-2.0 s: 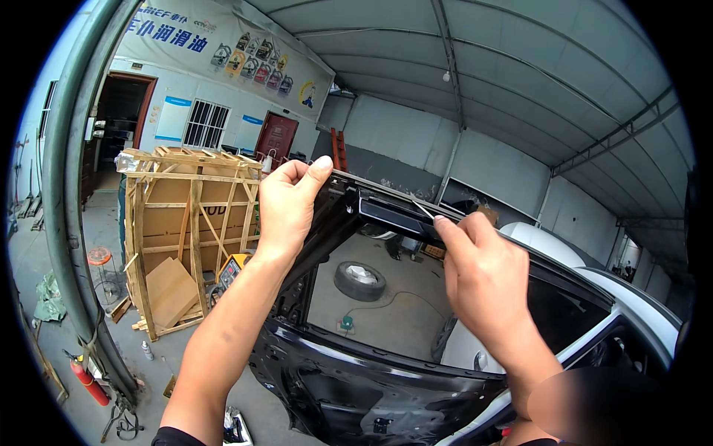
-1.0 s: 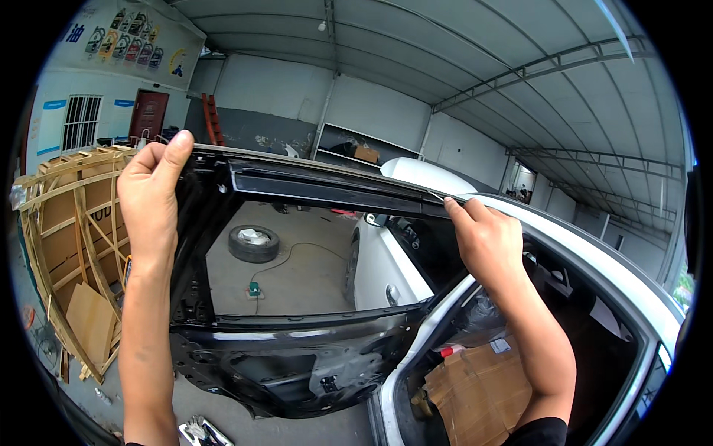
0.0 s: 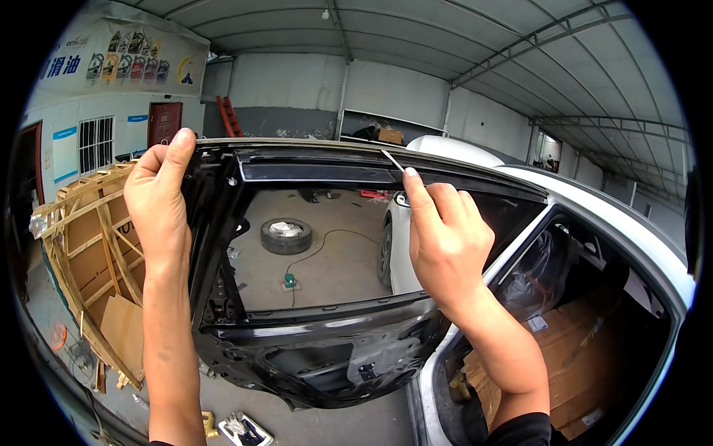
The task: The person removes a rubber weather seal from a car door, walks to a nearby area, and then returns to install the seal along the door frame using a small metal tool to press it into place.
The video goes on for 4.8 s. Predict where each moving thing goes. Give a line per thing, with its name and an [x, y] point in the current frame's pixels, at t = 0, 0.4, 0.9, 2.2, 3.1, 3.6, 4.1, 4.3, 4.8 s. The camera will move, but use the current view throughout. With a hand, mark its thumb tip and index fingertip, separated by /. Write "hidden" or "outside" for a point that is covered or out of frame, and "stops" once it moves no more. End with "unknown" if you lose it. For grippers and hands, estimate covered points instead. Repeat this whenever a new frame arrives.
black car door: [323, 317] [321, 315] [296, 321] [258, 320] [263, 322] [248, 323] [255, 323] [263, 325] [273, 318]
long window weather seal strip: [351, 144] [353, 145] [335, 142] [308, 141] [317, 139] [272, 135] [218, 132] [219, 134] [213, 133]
small flat screwdriver: [403, 171] [411, 171] [411, 171] [281, 163] [271, 150] [270, 127] [224, 114] [228, 116] [223, 110]
left hand: [184, 132]/[187, 151] [186, 130]/[187, 147] [191, 145]/[189, 150] [198, 136]/[205, 131] [199, 133]/[208, 129] [201, 132]/[213, 132] [204, 133]/[213, 140] [206, 135]/[213, 140] [198, 133]/[202, 135]
right hand: [421, 211]/[415, 173] [425, 210]/[422, 174] [428, 202]/[419, 173] [310, 201]/[285, 160] [302, 188]/[294, 166] [309, 141]/[304, 138] [224, 130]/[250, 128] [222, 134]/[245, 136] [216, 135]/[240, 133]

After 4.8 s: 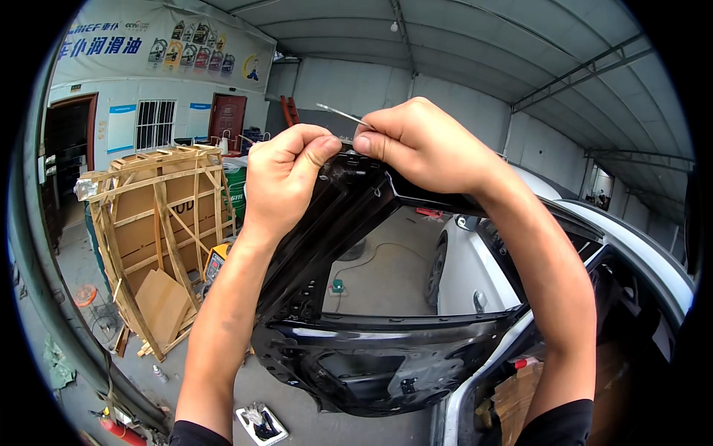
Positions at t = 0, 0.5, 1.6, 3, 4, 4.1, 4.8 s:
black car door: [385, 324] [386, 323] [395, 324] [412, 344] [366, 335] [363, 333] [356, 331]
long window weather seal strip: [348, 142] hidden [390, 149] [470, 174] [444, 165] [427, 156] [476, 172]
small flat screwdriver: [361, 122] [355, 123] [418, 128] [470, 191] [467, 177] [434, 145] [378, 132]
left hand: [333, 139]/[332, 140] [336, 138]/[344, 149] [335, 131]/[342, 155] [315, 130]/[327, 150] [342, 140]/[349, 166] [342, 138]/[348, 165] [352, 145]/[350, 178]
right hand: [356, 145]/[373, 147] [344, 142]/[373, 150] [405, 149]/[421, 160] [483, 225]/[479, 196] [469, 197]/[470, 182] [440, 165]/[446, 156] [366, 149]/[382, 155]

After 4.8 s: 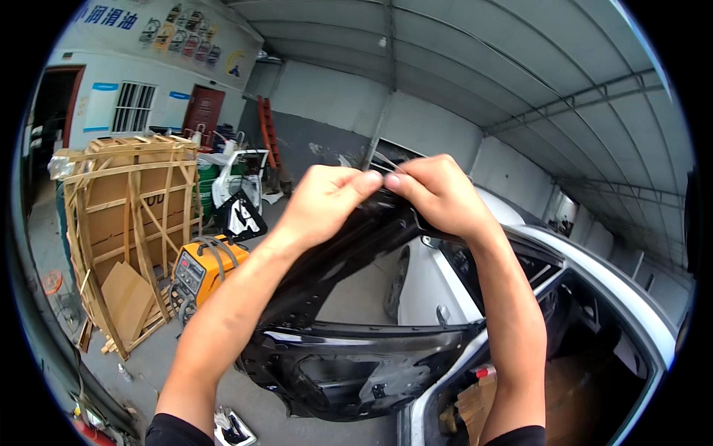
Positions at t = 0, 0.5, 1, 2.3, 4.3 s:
black car door: [365, 334] [361, 331] [344, 335] [353, 334] hidden
long window weather seal strip: [450, 204] [467, 214] [454, 210] [474, 219] hidden
small flat screwdriver: [397, 168] [377, 160] [378, 160] [387, 170] [301, 347]
left hand: [375, 177]/[363, 202] [353, 162]/[365, 170] [378, 136]/[379, 155] [375, 157]/[384, 170] unknown
right hand: [387, 182]/[394, 187] [372, 175]/[387, 182] [379, 174]/[393, 182] [379, 179]/[388, 182] [285, 346]/[310, 332]

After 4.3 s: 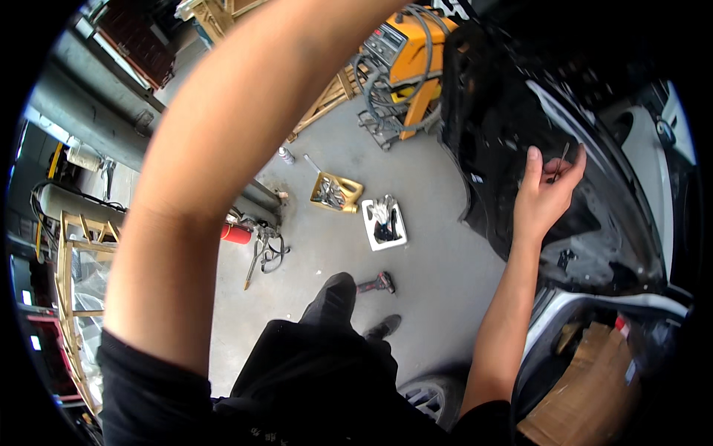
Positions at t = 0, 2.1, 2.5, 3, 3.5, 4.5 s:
black car door: hidden [615, 191] [591, 197] stops
small flat screwdriver: [557, 169] hidden [581, 145] [628, 272] [627, 287] [647, 287]
orange-handled cutting pliers: hidden [339, 166] [481, 192] [623, 217] [628, 258] [659, 327]
right hand: [537, 156]/[577, 154] [564, 262]/[569, 262] [571, 139]/[585, 143] [639, 281]/[630, 261] [629, 293]/[626, 280] [651, 340]/[656, 327]

